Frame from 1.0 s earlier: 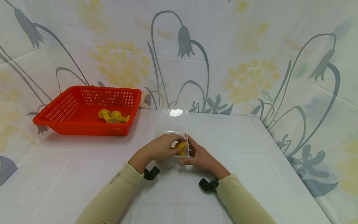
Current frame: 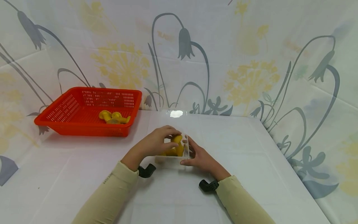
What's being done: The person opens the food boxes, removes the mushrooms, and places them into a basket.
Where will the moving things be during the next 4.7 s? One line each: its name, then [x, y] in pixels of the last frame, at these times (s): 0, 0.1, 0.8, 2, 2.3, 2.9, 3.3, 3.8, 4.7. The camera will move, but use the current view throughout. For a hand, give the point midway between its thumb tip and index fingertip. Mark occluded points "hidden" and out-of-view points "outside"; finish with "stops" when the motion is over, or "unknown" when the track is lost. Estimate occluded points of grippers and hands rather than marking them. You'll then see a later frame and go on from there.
yellow mushroom: [178, 145] [177, 143] [167, 132] [140, 116] [133, 113] [118, 108] [113, 109] [105, 110] [100, 110]
left hand: [181, 140] [180, 138] [170, 127] [141, 109] [134, 106] [120, 101] [113, 101] [105, 101] [101, 103]

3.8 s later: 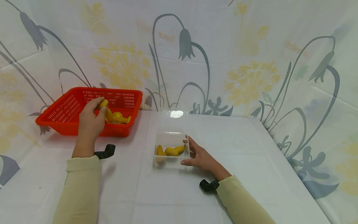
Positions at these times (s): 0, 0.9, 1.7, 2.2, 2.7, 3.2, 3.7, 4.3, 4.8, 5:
yellow mushroom: [106, 110] [101, 110] [101, 114] [100, 116] [97, 118] [95, 119] stops
left hand: [106, 101] [102, 103] [104, 108] [106, 111] [106, 112] [109, 112] [120, 110] [138, 113] [151, 119] [156, 122]

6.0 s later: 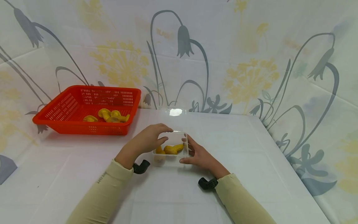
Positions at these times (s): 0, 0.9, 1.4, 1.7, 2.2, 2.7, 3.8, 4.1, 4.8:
yellow mushroom: [173, 149] [173, 149] [178, 148] [178, 149] [178, 149] [177, 148] [177, 144] [176, 143] [174, 138]
left hand: [173, 137] [179, 144] [179, 149] [178, 150] [178, 152] [178, 152] [177, 151] [176, 151] [174, 148]

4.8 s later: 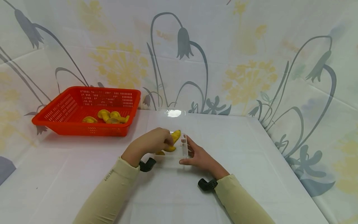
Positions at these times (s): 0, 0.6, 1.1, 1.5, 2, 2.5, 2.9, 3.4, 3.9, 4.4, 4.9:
yellow mushroom: [173, 139] [168, 133] [159, 124] [149, 118] [137, 110] [125, 105] [116, 104] [110, 106] [108, 109] [105, 110] [106, 114]
left hand: [174, 149] [170, 141] [160, 132] [151, 126] [140, 118] [128, 113] [120, 111] [115, 111] [113, 113] [109, 113] [109, 111]

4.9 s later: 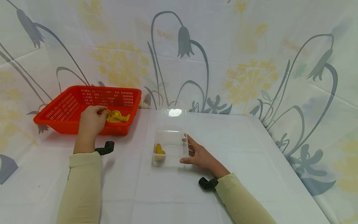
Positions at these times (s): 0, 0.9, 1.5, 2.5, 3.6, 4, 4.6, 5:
left hand: [110, 110] [126, 113] [137, 117] [158, 130] [173, 148] [172, 153] [169, 153] [169, 153]

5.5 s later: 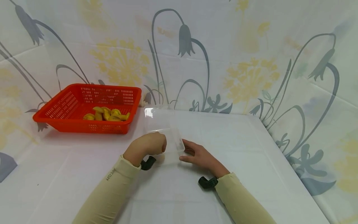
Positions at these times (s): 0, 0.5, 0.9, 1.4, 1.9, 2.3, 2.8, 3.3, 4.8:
yellow mushroom: hidden [174, 149] [172, 147] [168, 142] [165, 136] [161, 131] [159, 120] [146, 111] [107, 106]
left hand: [165, 152] [169, 155] [169, 154] [169, 149] [166, 143] [163, 138] [159, 128] [147, 118] [110, 109]

